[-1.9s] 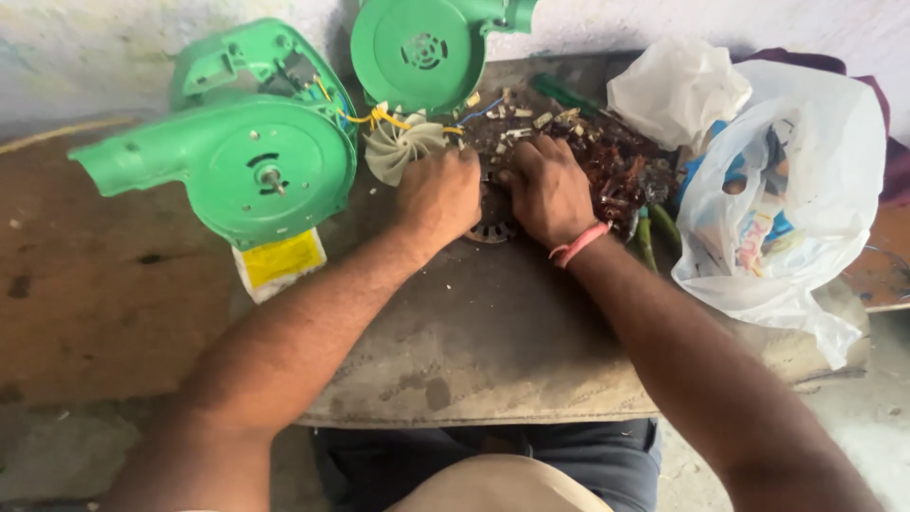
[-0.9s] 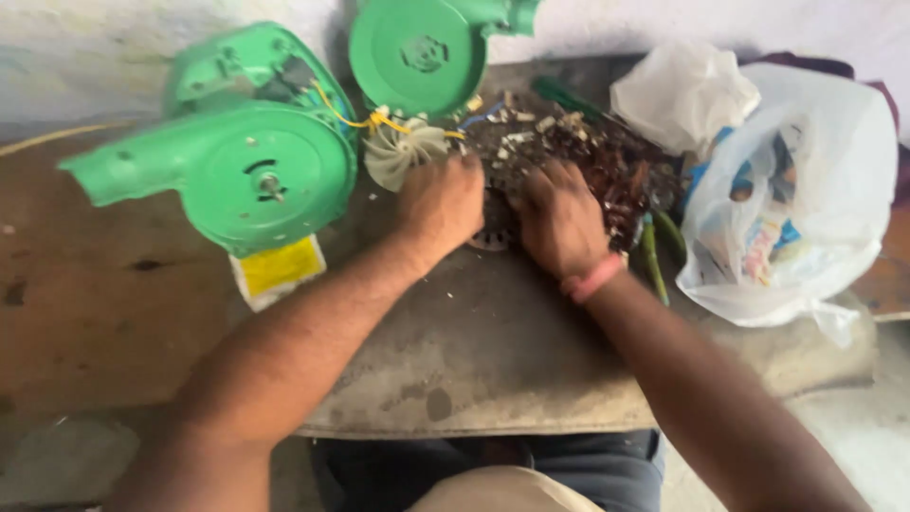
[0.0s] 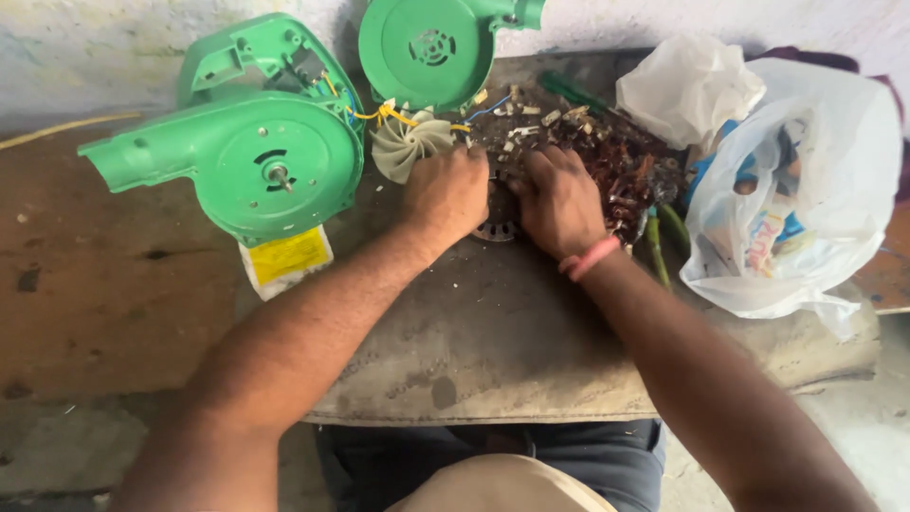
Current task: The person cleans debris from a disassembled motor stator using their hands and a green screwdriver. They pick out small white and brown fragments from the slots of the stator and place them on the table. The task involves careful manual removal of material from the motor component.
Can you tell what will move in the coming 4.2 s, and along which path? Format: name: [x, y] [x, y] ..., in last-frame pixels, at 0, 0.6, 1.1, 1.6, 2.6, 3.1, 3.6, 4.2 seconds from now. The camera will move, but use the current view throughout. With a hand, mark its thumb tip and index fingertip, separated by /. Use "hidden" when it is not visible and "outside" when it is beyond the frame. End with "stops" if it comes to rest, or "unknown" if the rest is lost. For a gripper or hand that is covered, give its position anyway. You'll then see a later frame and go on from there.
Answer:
left hand: [471, 180]/[472, 167] [472, 179]/[472, 169] [471, 182]/[470, 170] [475, 181]/[474, 169] [470, 184]/[471, 171] [471, 183]/[472, 170] [470, 181]/[471, 169] [494, 169]/[467, 149]
right hand: [521, 185]/[527, 178] [529, 198]/[541, 195] [529, 195]/[542, 190] [528, 189]/[541, 186] [511, 167]/[521, 160] [509, 161]/[520, 161] [508, 159]/[519, 156] [511, 148]/[523, 142]

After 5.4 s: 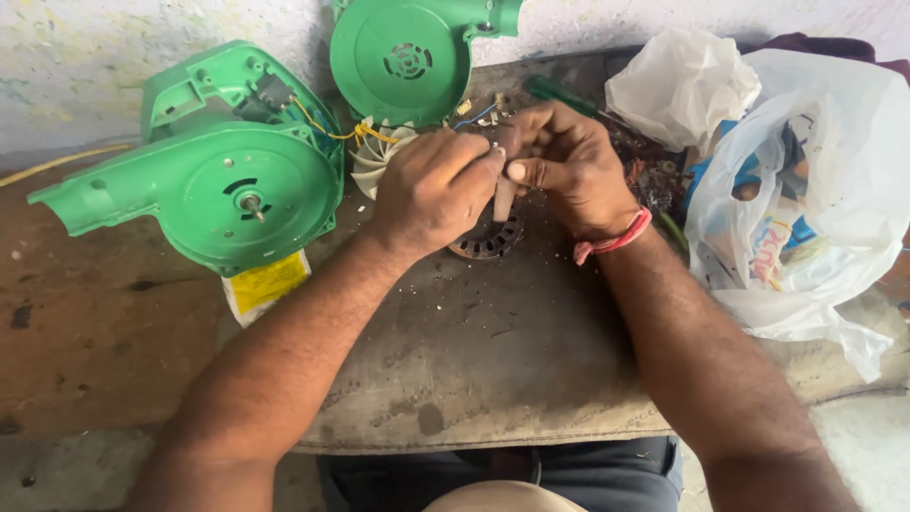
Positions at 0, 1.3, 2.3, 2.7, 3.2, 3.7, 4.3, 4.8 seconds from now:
slotted metal stator ring: [483, 228] [483, 228] [478, 213] [474, 210] [469, 212] [473, 211] stops
small brown sandpaper strip: [503, 188] [532, 186] hidden hidden hidden hidden hidden hidden
left hand: [490, 168]/[494, 155] [480, 184]/[477, 159] [487, 255]/[466, 170] [485, 251]/[465, 182] [481, 248]/[464, 140] [488, 248]/[468, 142] [484, 251]/[467, 145] [484, 251]/[471, 149]
right hand: [511, 166]/[513, 136] [512, 163]/[510, 159] [507, 210]/[521, 204] [495, 176]/[503, 174] [492, 181]/[500, 177] [499, 193]/[509, 188] [495, 196]/[503, 190] [503, 201]/[513, 195]

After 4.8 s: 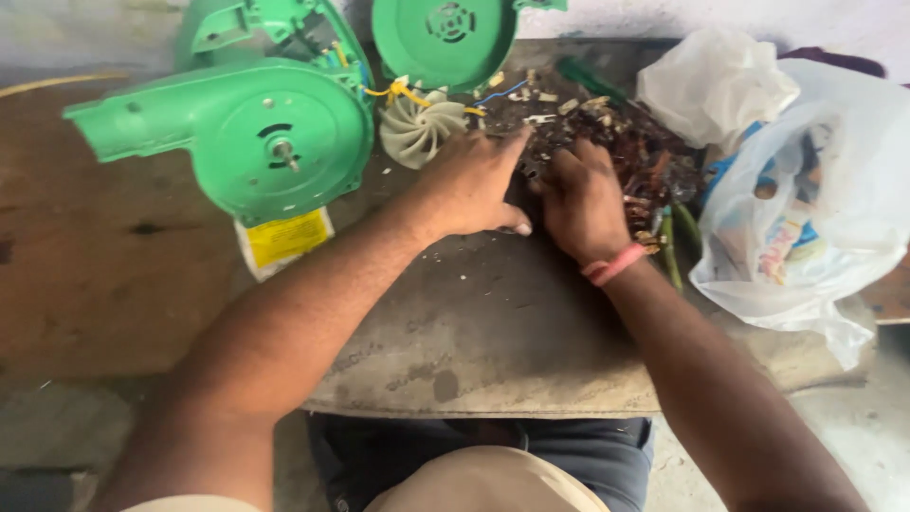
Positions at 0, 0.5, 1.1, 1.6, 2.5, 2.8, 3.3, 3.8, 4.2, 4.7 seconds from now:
slotted metal stator ring: [518, 193] [517, 194] [516, 192] [518, 189] [515, 202] [516, 205] [521, 203] [511, 212] stops
left hand: [523, 232]/[521, 128] [526, 233]/[523, 130] [525, 230]/[522, 127] [528, 231]/[524, 127] [512, 170]/[518, 156] [514, 181]/[514, 155] [501, 186]/[496, 150] [496, 195]/[481, 175] [493, 189]/[486, 173] [486, 194]/[488, 168]
right hand: [542, 185]/[553, 180] [535, 165]/[541, 159] [530, 144]/[533, 138] [530, 149]/[538, 143] [581, 117]/[598, 119] [594, 113]/[608, 119] [583, 113]/[601, 118] [555, 147]/[569, 143] [537, 200]/[556, 194] [537, 201]/[556, 198]

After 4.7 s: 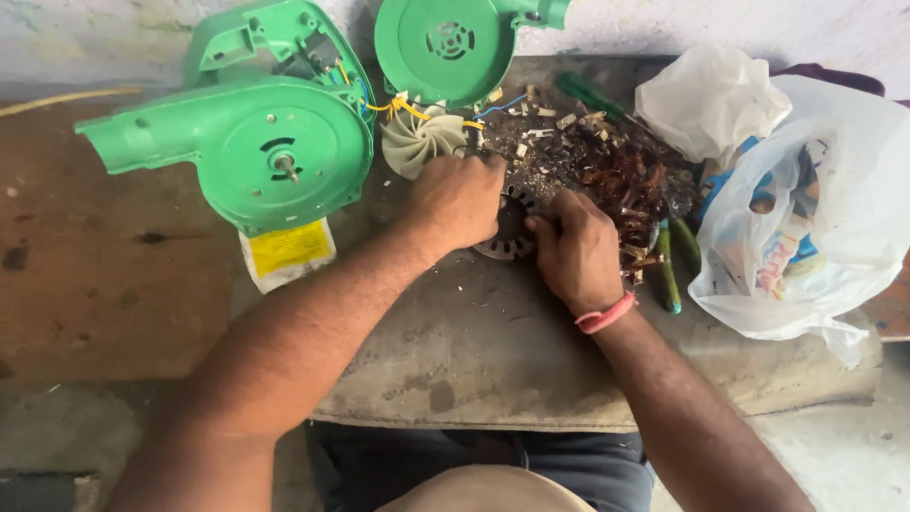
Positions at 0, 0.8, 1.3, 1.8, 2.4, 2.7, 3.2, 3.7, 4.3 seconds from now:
right hand: [530, 210]/[549, 207] [532, 216]/[547, 212] [530, 217]/[544, 212] [531, 216]/[547, 212] [515, 186]/[529, 183] [528, 214]/[541, 208] [529, 213]/[544, 210] [527, 204]/[543, 201] [512, 173]/[524, 171]

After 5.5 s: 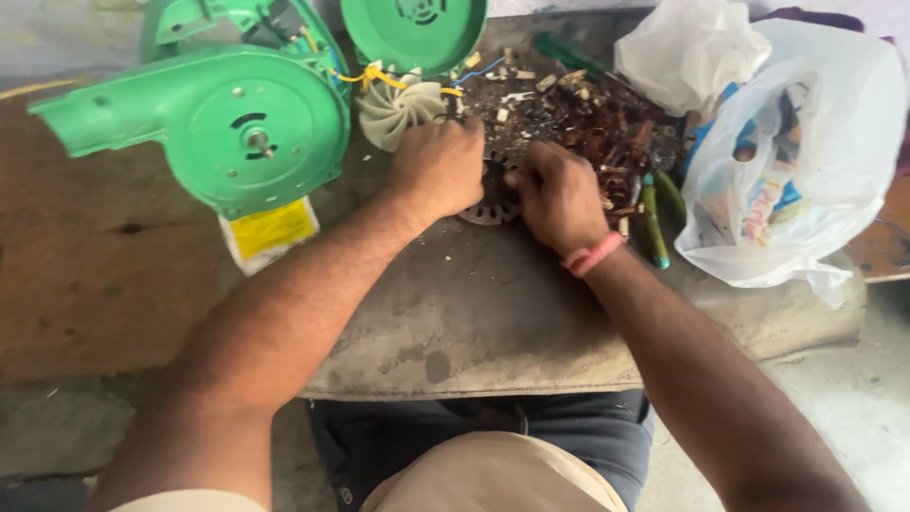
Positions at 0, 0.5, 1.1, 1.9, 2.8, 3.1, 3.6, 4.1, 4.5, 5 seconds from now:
slotted metal stator ring: [489, 188] [490, 189] [493, 187] [494, 187] [495, 187] [495, 187] [495, 184] [496, 184] [527, 145] [516, 148]
left hand: [463, 165]/[466, 135] [464, 168]/[467, 140] [466, 166]/[468, 138] [466, 163]/[469, 137] [468, 167]/[470, 136] [468, 166]/[471, 137] [468, 163]/[469, 133] [491, 167]/[470, 149] [521, 153]/[503, 118] [511, 166]/[529, 113]
right hand: [517, 176]/[533, 174] [511, 162]/[528, 159] [506, 138]/[519, 132] [519, 172]/[537, 170] [522, 179]/[538, 177] [517, 161]/[533, 157] [519, 166]/[535, 161] [527, 132]/[539, 130] [594, 101]/[607, 108] [590, 96]/[604, 107]

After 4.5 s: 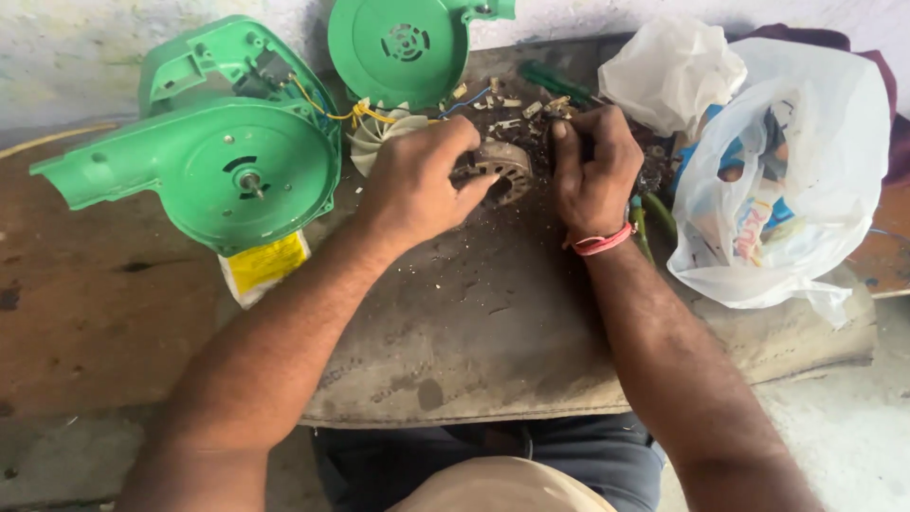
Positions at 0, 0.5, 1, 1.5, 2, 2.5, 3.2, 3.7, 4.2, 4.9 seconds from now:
slotted metal stator ring: [496, 172] [489, 174] [456, 185] [486, 207] stops
left hand: [492, 180]/[469, 148] [486, 191]/[499, 139] [467, 180]/[458, 139] [493, 175]/[485, 177] [473, 185]/[460, 164] [458, 190]/[455, 172] [456, 182]/[455, 164] [454, 192]/[454, 170] stops
right hand: [561, 124]/[575, 131] [558, 120]/[572, 129] [556, 123]/[569, 127] [564, 122]/[571, 108] [551, 135]/[555, 120] [507, 209]/[520, 196] [501, 206]/[512, 202] [501, 195]/[513, 191] [495, 182]/[505, 178] [502, 189]/[512, 184]

